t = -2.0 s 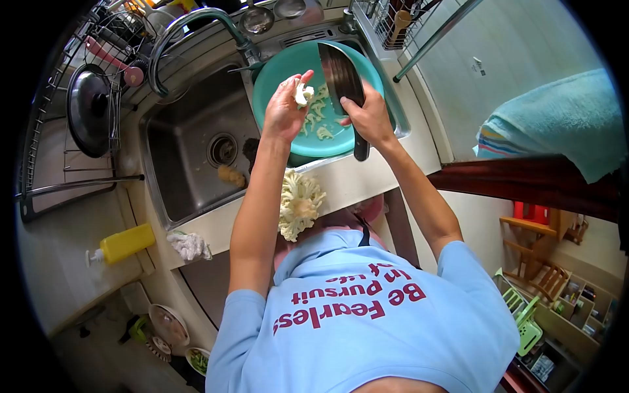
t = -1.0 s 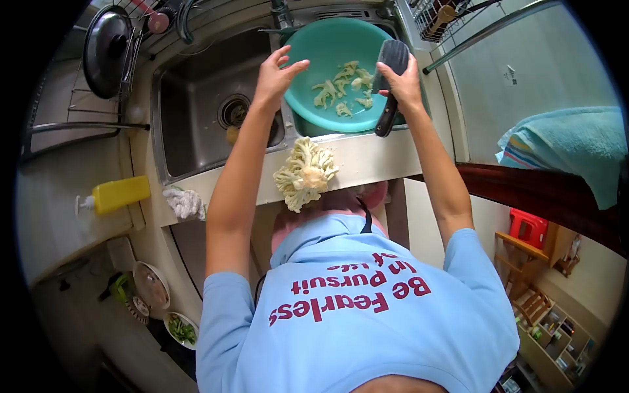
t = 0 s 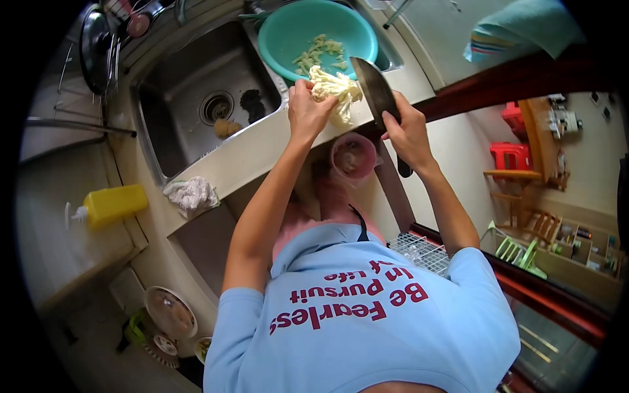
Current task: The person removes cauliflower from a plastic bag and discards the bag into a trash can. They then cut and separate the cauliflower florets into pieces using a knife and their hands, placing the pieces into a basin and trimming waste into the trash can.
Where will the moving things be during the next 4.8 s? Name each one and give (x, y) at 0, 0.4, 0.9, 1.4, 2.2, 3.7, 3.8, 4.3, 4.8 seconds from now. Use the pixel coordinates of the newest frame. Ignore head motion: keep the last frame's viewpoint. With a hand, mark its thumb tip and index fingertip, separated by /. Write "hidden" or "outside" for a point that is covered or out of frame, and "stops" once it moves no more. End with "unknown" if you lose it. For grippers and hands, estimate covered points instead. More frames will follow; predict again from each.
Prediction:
cleaver with black handle: (378, 100) (387, 97) (376, 82) (384, 89) (384, 87) (374, 90) (373, 88) (376, 86) (376, 71)
cauliflower head: (333, 92) (352, 85) (350, 79) (355, 77) (356, 81) (343, 102) stops
cauliflower floret with stem: hidden hidden hidden hidden hidden hidden hidden (349, 58) (351, 43)
left hand: (333, 99)/(312, 89) (364, 97)/(346, 80) (368, 103)/(357, 88) (366, 110)/(374, 96) (375, 93)/(359, 63) (354, 83)/(346, 53) (354, 83)/(352, 61) (358, 62)/(350, 54) (356, 56)/(346, 22)
right hand: (387, 111)/(382, 90) (395, 105)/(388, 93) (385, 92)/(381, 82) (384, 95)/(382, 82) (394, 100)/(390, 88) (380, 92)/(373, 79) (378, 89)/(372, 78) (377, 89)/(372, 76) (382, 76)/(379, 63)

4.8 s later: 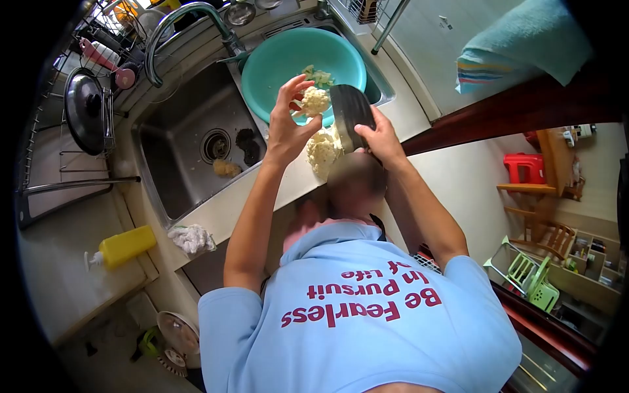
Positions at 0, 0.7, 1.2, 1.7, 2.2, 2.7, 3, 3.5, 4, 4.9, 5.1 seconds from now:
cleaver with black handle: (352, 120) (274, 97) (214, 131) (200, 138) (195, 144) (207, 124) (210, 127) (198, 142) (205, 126) (314, 48) (320, 48)
cauliflower floret with stem: (313, 101) (231, 111) (194, 142) (190, 144) (205, 148) (186, 143) (193, 135) (190, 144) (198, 150) (272, 64) (274, 59)
left hand: (320, 115)/(304, 76) (213, 114)/(224, 99) (178, 141)/(191, 137) (177, 147)/(186, 144) (189, 152)/(200, 150) (171, 144)/(185, 131) (181, 137)/(192, 128) (181, 151)/(191, 144) (181, 155)/(193, 142) (264, 61)/(277, 54) (273, 62)/(274, 48)
right hand: (358, 126)/(356, 108) (305, 97)/(272, 87) (238, 120)/(208, 126) (221, 130)/(195, 134) (207, 140)/(195, 140) (228, 117)/(202, 120) (230, 121)/(205, 124) (218, 138)/(197, 137) (213, 130)/(209, 129) (311, 62)/(313, 55) (326, 68)/(320, 50)

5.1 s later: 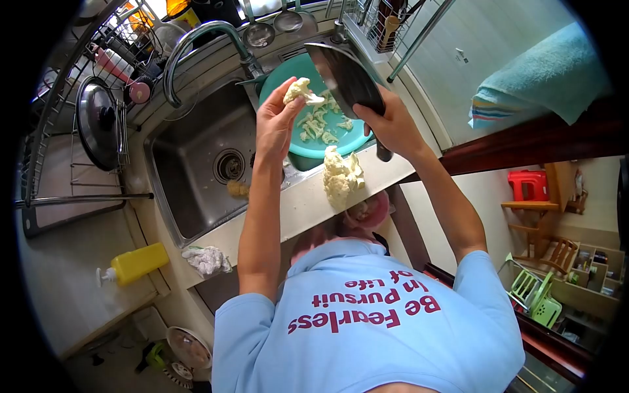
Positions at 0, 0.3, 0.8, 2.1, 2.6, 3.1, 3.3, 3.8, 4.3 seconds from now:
cleaver with black handle: (350, 88) (350, 90) (348, 89) (339, 83) (337, 87) (333, 84) (348, 83) (373, 126) (356, 166)
cauliflower floret with stem: (301, 92) (307, 84) (323, 93) (309, 85) (319, 85) (324, 93) (320, 108) hidden hidden
left hand: (300, 96)/(300, 80) (307, 90)/(298, 71) (319, 95)/(316, 79) (300, 86)/(301, 79) (314, 86)/(311, 78) (322, 94)/(321, 85) (315, 95)/(317, 87) (345, 178)/(329, 143) (353, 190)/(344, 162)
right hand: (355, 110)/(350, 90) (364, 117)/(352, 94) (360, 117)/(352, 96) (346, 103)/(340, 80) (345, 103)/(343, 85) (342, 99)/(336, 85) (348, 94)/(343, 87) (376, 134)/(370, 124) (374, 182)/(364, 167)

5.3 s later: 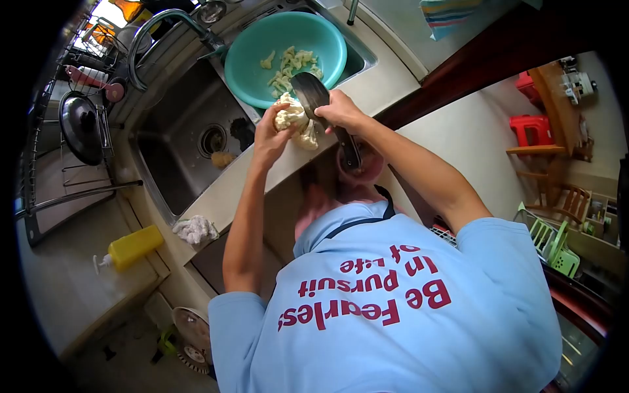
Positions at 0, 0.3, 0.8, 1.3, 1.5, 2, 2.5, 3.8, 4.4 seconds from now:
cleaver with black handle: (316, 102) (319, 105) (349, 67) (356, 93) stops
cauliflower head: (296, 120) (287, 119) (273, 116) (292, 105) (294, 102) (255, 91) (218, 81) (296, 126) (296, 126)
cauliflower floret cluster: hidden hidden hidden hidden hidden hidden (291, 59) (301, 48) (284, 44)
left hand: (296, 124)/(289, 106) (279, 121)/(278, 102) (262, 124)/(258, 110) (284, 112)/(275, 98) (286, 105)/(276, 91) (239, 90)/(244, 79) (206, 91)/(213, 80) (273, 61)/(269, 48) (266, 50)/(270, 60)
right hand: (317, 112)/(318, 109) (315, 112)/(316, 110) (348, 79)/(349, 64) (347, 107)/(351, 82) (309, 77)/(316, 77) (269, 73)/(267, 77) (289, 43)/(286, 48) (286, 38)/(283, 52) (284, 35)/(282, 34)

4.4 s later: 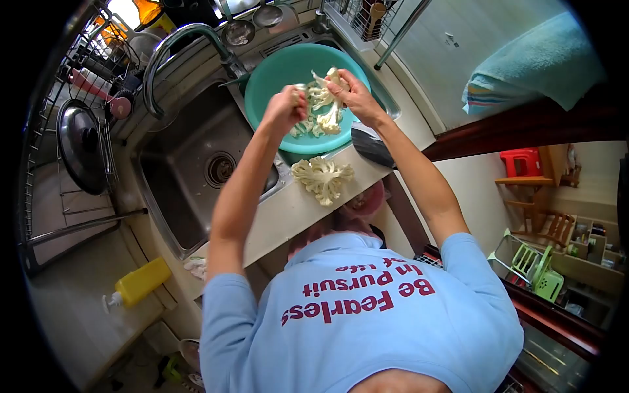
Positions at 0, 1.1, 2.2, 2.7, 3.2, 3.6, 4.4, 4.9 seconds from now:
cleaver with black handle: (372, 145) (372, 145) (377, 145) (386, 147) (434, 214) (383, 215) (366, 204) (369, 196)
cauliflower floret cluster: (327, 96) (374, 103) (312, 112) (334, 124) (396, 204) (361, 200) (352, 197) (359, 202)
small cauliflower sprig: (300, 90) (295, 113) (295, 110) (316, 115) (384, 199) (353, 196) stops
left hand: (303, 95)/(306, 108) (288, 101)/(299, 103) (298, 106)/(311, 103) (320, 115)/(335, 115) (388, 196)/(395, 195) (358, 195)/(359, 195) (348, 193)/(348, 193) (356, 199)/(356, 197)
right hand: (329, 87)/(325, 83) (381, 97)/(374, 93) (396, 170)/(383, 142) (403, 168)/(397, 147) (439, 223)/(436, 217) (394, 223)/(387, 213) (374, 211)/(371, 203) (375, 205)/(372, 198)

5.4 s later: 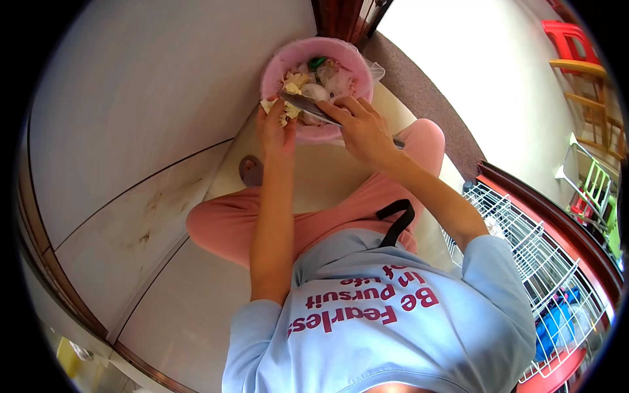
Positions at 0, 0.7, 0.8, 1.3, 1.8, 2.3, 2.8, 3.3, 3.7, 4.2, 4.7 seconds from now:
cleaver with black handle: (319, 111) (331, 85) (333, 98) (321, 112) (320, 94) (307, 98) (338, 97) (338, 91) (354, 84) (354, 84) (348, 75)
cauliflower floret cluster: (285, 108) (284, 102) (283, 100) (287, 104) (291, 111) (287, 107) (288, 93) (328, 89) (344, 90) (353, 108) (349, 94)
small cauliflower sprig: (267, 105) (266, 108) (265, 105) hidden hidden hidden (274, 117) (277, 110) (276, 96) (294, 87) (283, 86)
left hand: (280, 101)/(275, 96) (270, 104)/(279, 94) (269, 101)/(277, 92) (277, 102)/(284, 97) (278, 113)/(284, 105) (278, 107)/(285, 99) (275, 101)/(279, 96) (267, 94)/(294, 94) (269, 88)/(296, 88) (290, 97)/(286, 89) (280, 98)/(277, 85)
right hand: (345, 125)/(321, 104) (338, 102)/(334, 91) (351, 109)/(337, 92) (346, 122)/(319, 105) (325, 105)/(318, 94) (338, 113)/(317, 96) (340, 94)/(330, 68) (321, 89)/(326, 80) (343, 89)/(347, 88) (357, 115)/(359, 93) (350, 99)/(355, 84)

